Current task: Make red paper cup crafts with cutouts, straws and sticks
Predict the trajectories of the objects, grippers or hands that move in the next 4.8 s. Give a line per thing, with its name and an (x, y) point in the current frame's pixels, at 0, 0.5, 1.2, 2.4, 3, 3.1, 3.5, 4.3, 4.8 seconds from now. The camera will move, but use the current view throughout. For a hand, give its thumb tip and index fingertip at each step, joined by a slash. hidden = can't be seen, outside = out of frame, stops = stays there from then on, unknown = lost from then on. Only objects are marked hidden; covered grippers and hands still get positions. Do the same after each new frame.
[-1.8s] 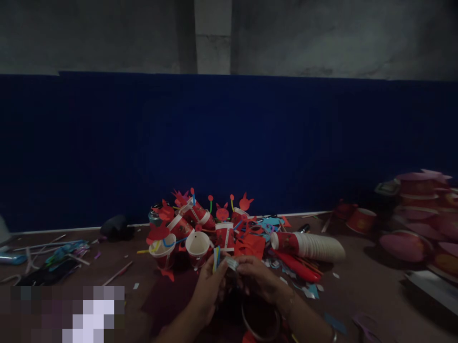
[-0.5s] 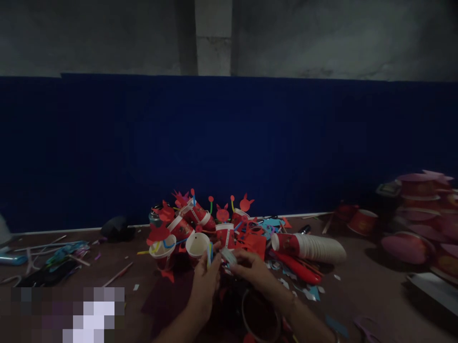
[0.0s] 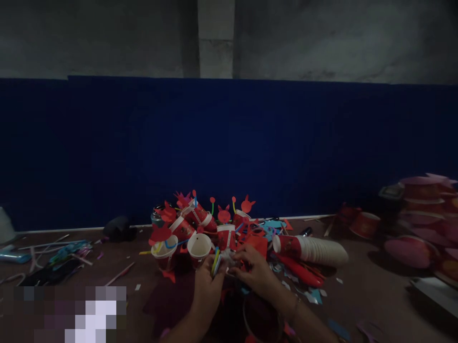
yellow and blue straw bundle: (216, 262) (210, 258) (220, 262) (220, 251) (228, 259) (229, 260) (234, 266) (227, 258) (229, 259)
roll of clear tape: (229, 258) (237, 251) (232, 259) hidden hidden hidden (241, 255) stops
left hand: (227, 262)/(226, 264) (222, 255)/(220, 255) (231, 261)/(230, 261) (223, 255)/(226, 254) (231, 261)/(236, 269) (232, 262)/(237, 271) (236, 267)/(243, 275) (231, 261)/(238, 258) (234, 265)/(239, 264)
right hand: (230, 269)/(230, 264) (234, 259)/(238, 262) (234, 272)/(232, 269) (242, 254)/(240, 257) (239, 244)/(236, 249) (239, 243)/(236, 247) (238, 247)/(234, 250) (234, 256)/(233, 261) (234, 255)/(235, 260)

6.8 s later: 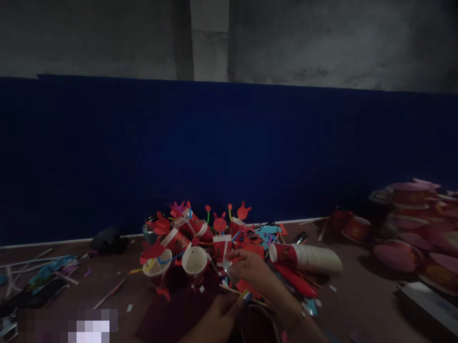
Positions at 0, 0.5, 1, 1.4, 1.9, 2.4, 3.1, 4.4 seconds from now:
yellow and blue straw bundle: (242, 299) (231, 285) (221, 272) (222, 271) (230, 276) (236, 290) (244, 299) hidden
roll of clear tape: (228, 268) (225, 269) (238, 272) (242, 275) (240, 273) (231, 278) (229, 267) (238, 285)
right hand: (225, 270)/(226, 259) (225, 278)/(221, 257) (231, 278)/(230, 270) (243, 277)/(239, 276) (241, 280)/(230, 269) (231, 275)/(226, 271) (227, 267)/(225, 255) (239, 287)/(231, 272)

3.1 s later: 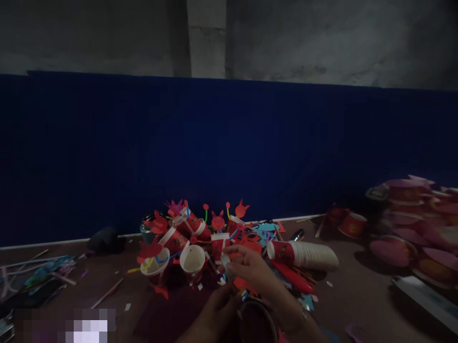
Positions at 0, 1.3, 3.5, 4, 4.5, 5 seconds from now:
yellow and blue straw bundle: (241, 296) hidden (222, 277) (221, 270) (214, 270) (209, 262)
roll of clear tape: (227, 265) (234, 283) (226, 269) (230, 284) (223, 282) (218, 274)
right hand: (225, 266)/(223, 254) (237, 285)/(229, 270) (226, 279)/(221, 259) (243, 297)/(223, 268) (238, 303)/(233, 301) (230, 288)/(228, 280)

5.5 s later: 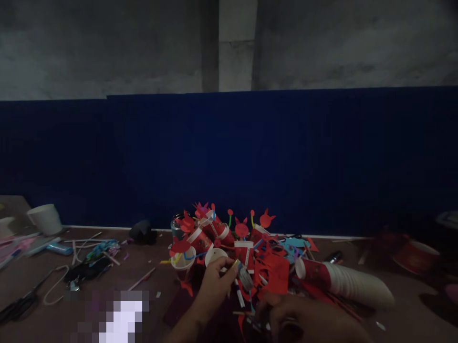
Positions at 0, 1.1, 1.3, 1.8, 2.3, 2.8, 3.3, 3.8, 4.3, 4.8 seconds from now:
yellow and blue straw bundle: (235, 267) (238, 281) (241, 284) (242, 286) (234, 267) (235, 281) (248, 278) (254, 278) (254, 284) (255, 289)
roll of clear tape: (245, 279) (242, 296) (243, 301) (243, 306) (225, 325) stops
black-handled scissors: hidden (278, 294) (272, 296) (272, 297) (267, 301) (267, 297) (268, 294) (269, 290) stops
left hand: (241, 263)/(239, 269) (238, 281)/(242, 283) (241, 285)/(245, 287) (243, 283)/(244, 286) (238, 263)/(238, 262) (243, 267)/(241, 257) (256, 283)/(248, 261) (259, 283)/(261, 281) (256, 284)/(253, 291) (248, 279)/(247, 271)

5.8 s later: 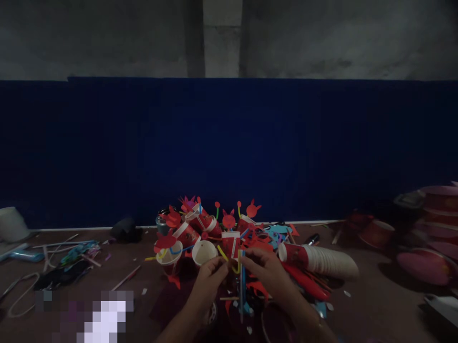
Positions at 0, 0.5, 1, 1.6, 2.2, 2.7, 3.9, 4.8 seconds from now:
left hand: (233, 261)/(235, 269) (242, 271)/(243, 270) (232, 261)/(230, 262) (238, 272)/(239, 266) (239, 276)/(240, 280) (229, 258)/(230, 268) (241, 271)/(243, 271) (220, 259)/(218, 248)
right hand: (238, 257)/(236, 263) (236, 263)/(233, 270) (244, 277)/(243, 279) (240, 263)/(240, 264) (236, 261)/(242, 274) (242, 250)/(244, 264) (238, 256)/(244, 270) (242, 254)/(242, 262)

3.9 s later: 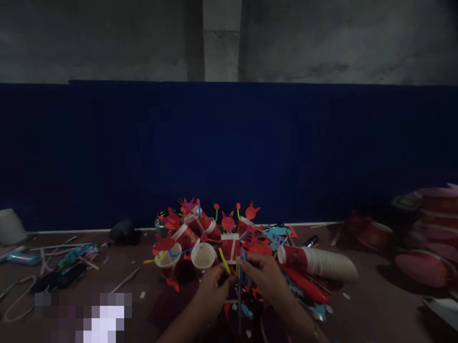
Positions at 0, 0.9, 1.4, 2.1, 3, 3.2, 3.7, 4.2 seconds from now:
yellow and blue straw bundle: (237, 273) (245, 272) (263, 251) (236, 265) (232, 271) (235, 265) (245, 262) (243, 259)
red paper cup with white inside: (203, 257) (206, 258) (217, 268) (235, 285) (231, 280) (233, 273) (239, 271) (237, 273)
left hand: (240, 273)/(242, 273) (219, 261)/(217, 250) unknown
right hand: (238, 258)/(243, 272) (241, 257)/(242, 264) (271, 241)/(269, 245) (238, 269)/(232, 271) (235, 277)/(227, 275) (237, 269)/(232, 268) (244, 268)/(243, 268) (242, 261)/(244, 278)

